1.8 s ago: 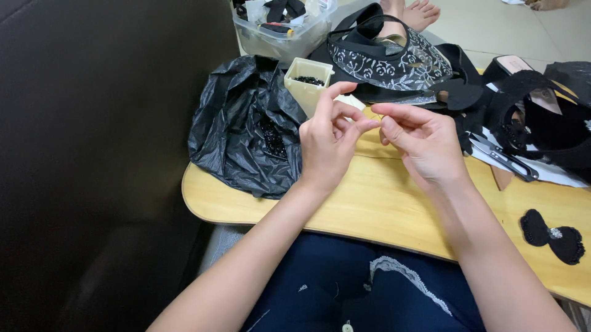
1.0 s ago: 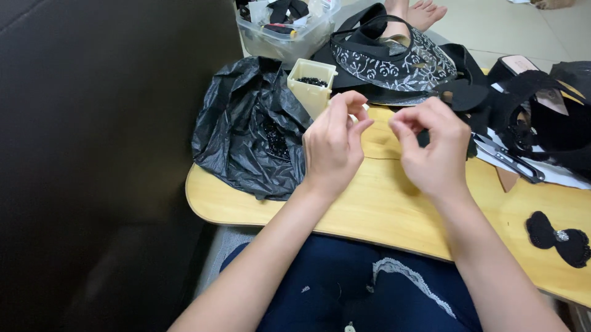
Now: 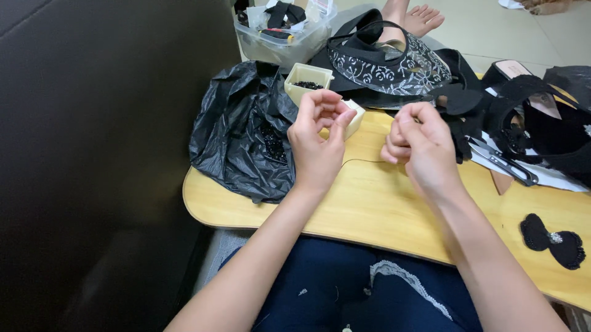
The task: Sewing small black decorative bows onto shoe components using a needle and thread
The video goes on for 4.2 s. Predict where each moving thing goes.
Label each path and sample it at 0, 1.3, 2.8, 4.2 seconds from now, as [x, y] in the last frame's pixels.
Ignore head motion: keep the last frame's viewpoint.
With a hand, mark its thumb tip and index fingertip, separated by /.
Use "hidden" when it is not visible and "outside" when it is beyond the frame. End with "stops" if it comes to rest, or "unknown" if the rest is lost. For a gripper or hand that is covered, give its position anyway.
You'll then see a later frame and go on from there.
sewing needle with black thread: [392, 118] [389, 122] [374, 126] [381, 129]
left hand: [354, 108]/[338, 98] [373, 119]/[370, 110] [370, 110]/[367, 112] [381, 120]/[388, 119]
right hand: [403, 111]/[401, 112] [402, 106]/[398, 101] [381, 123]/[379, 118] [384, 133]/[382, 131]

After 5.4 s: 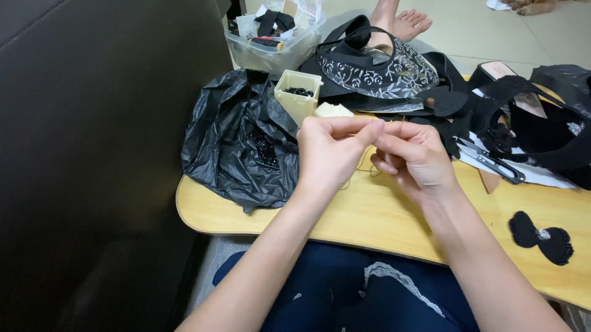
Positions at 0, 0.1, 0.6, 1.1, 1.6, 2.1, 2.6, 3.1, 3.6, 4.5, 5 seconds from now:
sewing needle with black thread: [379, 131] [377, 129] [396, 116] [392, 126] [379, 132] [386, 151] [386, 114] [384, 118] [388, 125] [378, 134] [377, 135]
left hand: [375, 131]/[376, 124] [372, 129]/[376, 124] [205, 65]/[207, 60] [229, 82]/[232, 81] [225, 84]/[225, 90] [338, 117]/[348, 103] [372, 115]/[375, 116] [380, 122]/[357, 93] [390, 127]/[374, 104] [364, 120]/[365, 130] [361, 115]/[367, 122]
right hand: [373, 133]/[372, 132] [371, 135]/[372, 132] [559, 97]/[558, 97] [584, 106]/[576, 106] [577, 99]/[559, 109] [462, 101]/[456, 104] [401, 106]/[397, 106] [388, 126]/[388, 108] [389, 130]/[386, 118] [390, 138]/[394, 140] [392, 145]/[389, 139]

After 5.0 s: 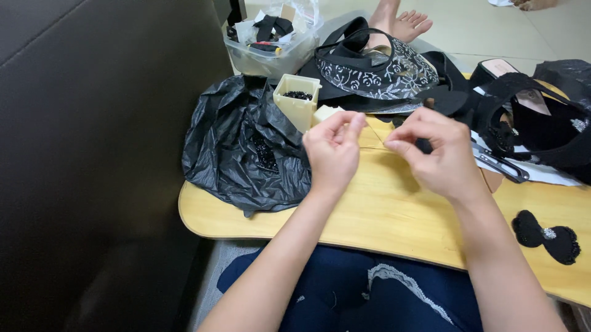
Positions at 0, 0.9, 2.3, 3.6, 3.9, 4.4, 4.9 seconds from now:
sewing needle with black thread: [377, 136] [384, 120] [386, 116] [380, 122] [373, 137] [368, 147] [387, 129]
left hand: [360, 116]/[366, 122] [386, 125]/[383, 116] [372, 122]/[372, 123] [281, 123]/[285, 111] [329, 125]/[339, 112] [351, 134]/[355, 121] [335, 134]/[341, 127]
right hand: [392, 145]/[389, 139] [389, 124]/[386, 128] [400, 121]/[395, 108] [523, 95]/[527, 101] [403, 121]/[407, 114] [368, 138]/[369, 150] [433, 110]/[430, 124]

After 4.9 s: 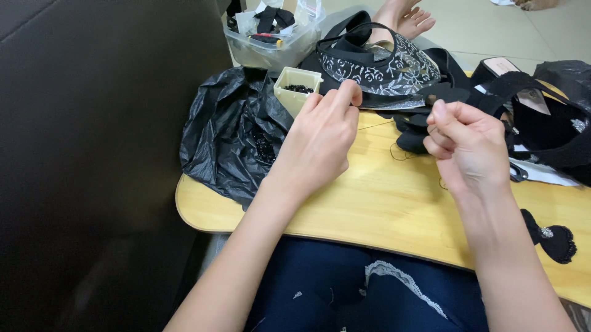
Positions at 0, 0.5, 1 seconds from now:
left hand: [339, 126]/[345, 119] [343, 125]/[340, 126] [349, 127]/[353, 140]
right hand: [440, 104]/[436, 119] [436, 115]/[433, 129] [434, 116]/[431, 131]

